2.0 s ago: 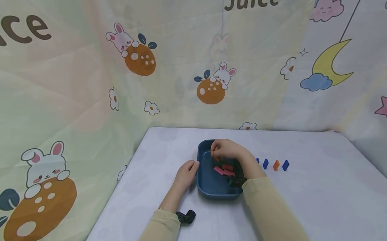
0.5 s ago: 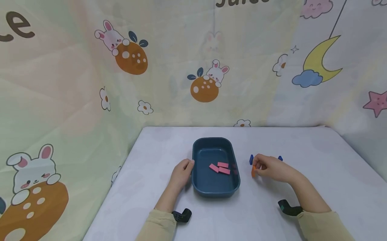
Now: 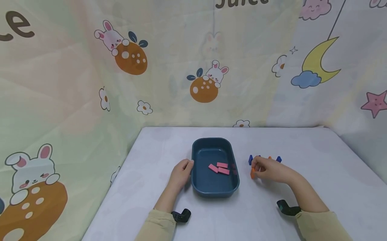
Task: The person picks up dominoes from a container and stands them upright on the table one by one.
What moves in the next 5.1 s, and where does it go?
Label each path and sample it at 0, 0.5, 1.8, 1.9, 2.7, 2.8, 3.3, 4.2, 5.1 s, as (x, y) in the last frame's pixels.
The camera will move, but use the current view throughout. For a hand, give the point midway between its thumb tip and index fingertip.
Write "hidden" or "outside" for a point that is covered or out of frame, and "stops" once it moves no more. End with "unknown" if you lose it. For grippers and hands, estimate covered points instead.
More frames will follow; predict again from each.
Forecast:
pink domino: (213, 168) (213, 168) (213, 168) (213, 168) (213, 169) (213, 169) (210, 169) (214, 157) (261, 160)
right hand: (256, 173) (256, 171) (210, 163) (209, 165) (211, 169) (211, 169) (209, 166) (215, 157) (262, 162)

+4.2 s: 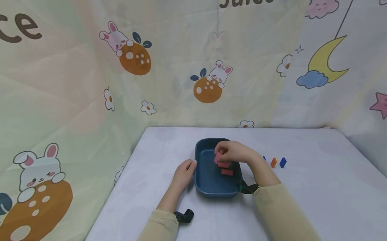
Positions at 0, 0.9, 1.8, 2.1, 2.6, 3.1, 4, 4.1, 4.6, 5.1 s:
pink domino: (217, 158) (265, 162) (267, 173) stops
pink domino: (224, 165) (224, 165) (224, 165) (224, 165) (224, 165) (224, 165) (224, 165) (224, 165) (224, 165) (209, 160)
right hand: (218, 158) (266, 163) (268, 175) (268, 175) (268, 175) (255, 166) (213, 172) (210, 169) (209, 154) (209, 161)

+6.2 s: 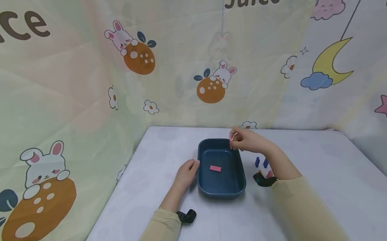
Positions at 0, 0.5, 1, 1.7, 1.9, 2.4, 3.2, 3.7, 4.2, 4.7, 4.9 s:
pink domino: (232, 143) (275, 159) (288, 169) (282, 175) stops
right hand: (232, 143) (277, 158) (291, 170) (285, 177) (285, 177) (283, 168) (241, 154) (217, 155) (211, 163) (214, 169) (214, 169)

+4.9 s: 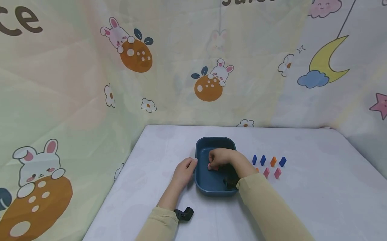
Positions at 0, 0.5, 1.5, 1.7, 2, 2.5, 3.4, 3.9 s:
pink domino: (212, 167) (212, 166) (212, 152) (219, 149) (234, 151) (273, 157) (289, 172) (290, 173)
right hand: (211, 167) (211, 168) (212, 155) (220, 151) (235, 151) (277, 157) (292, 172) (293, 174)

